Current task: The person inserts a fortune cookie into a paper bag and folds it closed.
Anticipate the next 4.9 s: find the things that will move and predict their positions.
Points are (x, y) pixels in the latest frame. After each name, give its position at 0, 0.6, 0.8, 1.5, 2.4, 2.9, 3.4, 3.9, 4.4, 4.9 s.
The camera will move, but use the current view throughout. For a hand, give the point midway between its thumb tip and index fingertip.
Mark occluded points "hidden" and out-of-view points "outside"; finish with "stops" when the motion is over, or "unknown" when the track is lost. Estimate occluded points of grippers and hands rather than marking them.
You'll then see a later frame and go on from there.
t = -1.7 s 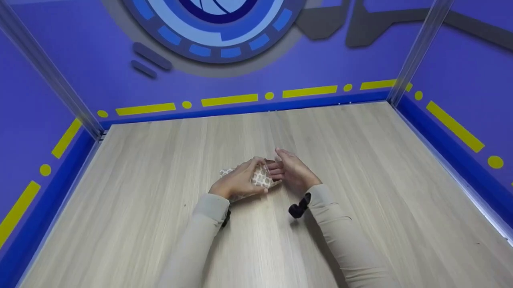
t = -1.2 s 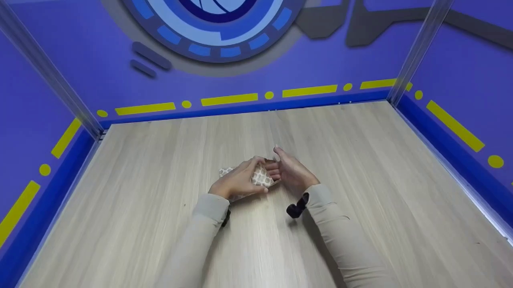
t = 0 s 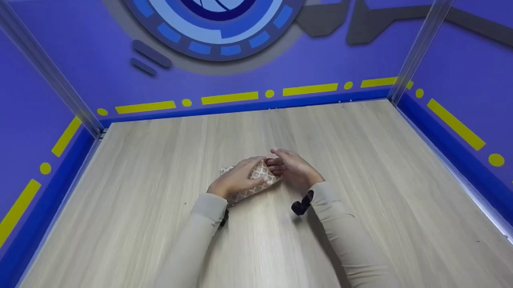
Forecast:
brown and white patterned paper bag: (252, 182) (250, 183) (250, 185) (257, 189) (267, 189) (267, 185) stops
left hand: (268, 171) (261, 165) (256, 164) (253, 168) (258, 167) (259, 168) (254, 166) (253, 165) (253, 167) (255, 169)
right hand: (276, 155) (283, 155) (285, 156) (285, 166) (278, 166) (279, 163) (281, 161) stops

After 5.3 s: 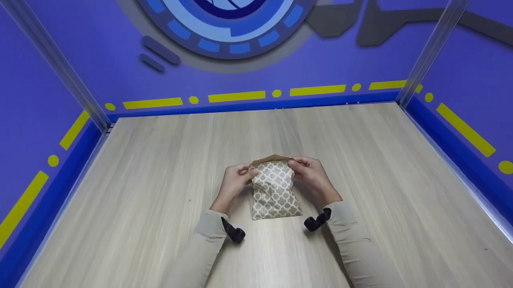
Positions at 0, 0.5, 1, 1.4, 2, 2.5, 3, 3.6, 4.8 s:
brown and white patterned paper bag: (274, 189) (275, 190) (274, 190) (273, 192) (273, 193) (273, 195) (274, 195) (273, 196) (274, 202)
left hand: (260, 171) (260, 173) (259, 173) (259, 172) (260, 172) (259, 176) (260, 177) (262, 175) (269, 179)
right hand: (291, 166) (291, 167) (290, 166) (290, 165) (290, 169) (291, 171) (292, 170) (288, 171) (275, 180)

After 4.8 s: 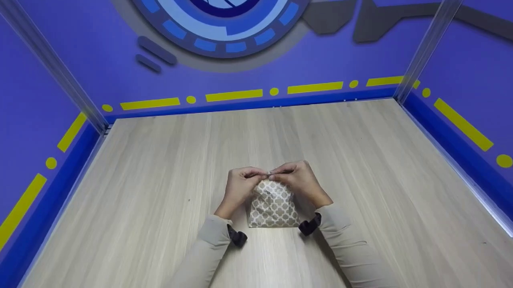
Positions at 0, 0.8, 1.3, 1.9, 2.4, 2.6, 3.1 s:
brown and white patterned paper bag: (273, 200) (270, 197) (271, 194) (271, 190) stops
left hand: (267, 178) (265, 174) (261, 172) (257, 170) (254, 169) stops
right hand: (274, 178) (280, 174) (282, 171) (287, 167) (291, 166) stops

